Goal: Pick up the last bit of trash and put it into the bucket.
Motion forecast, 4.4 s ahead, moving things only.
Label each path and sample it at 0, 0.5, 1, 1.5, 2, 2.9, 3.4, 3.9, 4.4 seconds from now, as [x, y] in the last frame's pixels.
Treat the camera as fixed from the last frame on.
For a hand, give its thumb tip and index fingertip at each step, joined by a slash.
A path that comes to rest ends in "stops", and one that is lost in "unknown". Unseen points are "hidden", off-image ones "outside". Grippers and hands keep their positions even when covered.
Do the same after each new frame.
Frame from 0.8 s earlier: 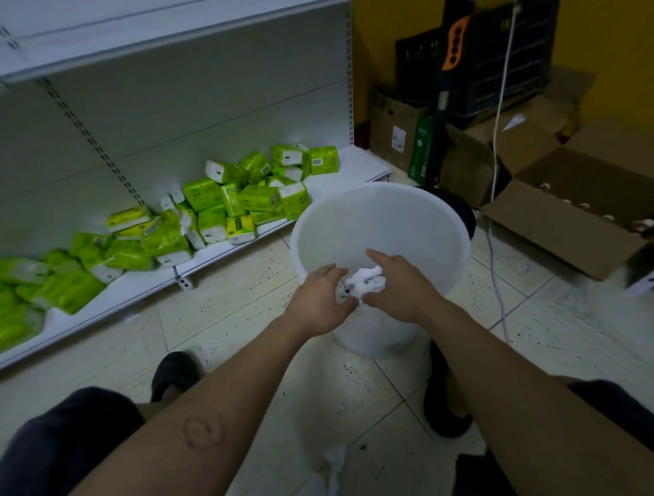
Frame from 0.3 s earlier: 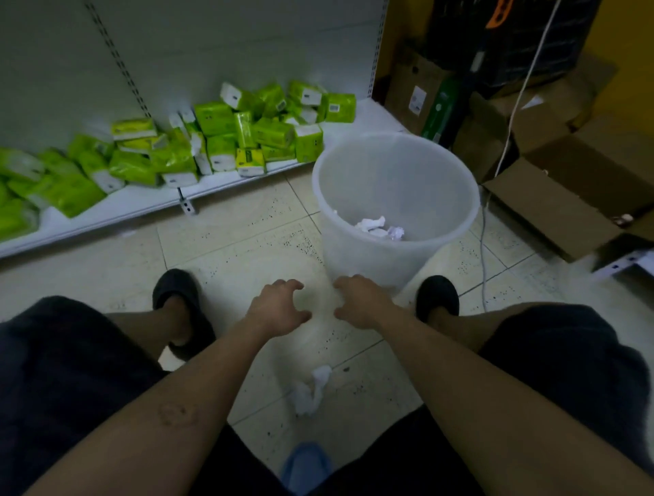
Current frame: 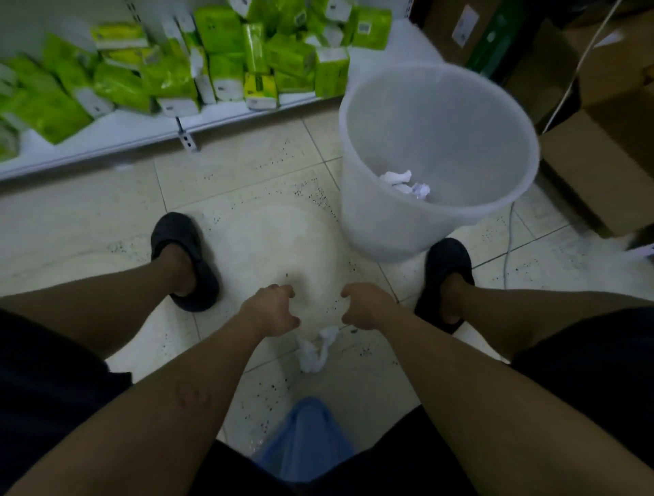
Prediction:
twisted white tissue: [317, 352] [323, 355] [310, 315] [323, 193] [397, 159] [400, 177] stops
left hand: [301, 321]/[289, 290] [325, 366]/[307, 336] [296, 298]/[290, 297] [301, 177]/[292, 180] [416, 116]/[394, 113] [369, 204]/[360, 180] [299, 280]/[289, 264] [327, 305]/[321, 293] [327, 309]/[321, 299]
right hand: [345, 315]/[343, 289] [322, 336]/[327, 318] [324, 294]/[324, 297] [359, 191]/[354, 190] [469, 149]/[470, 144] [379, 222]/[376, 191] [351, 294]/[360, 279] [353, 333]/[356, 327] [356, 326]/[356, 333]

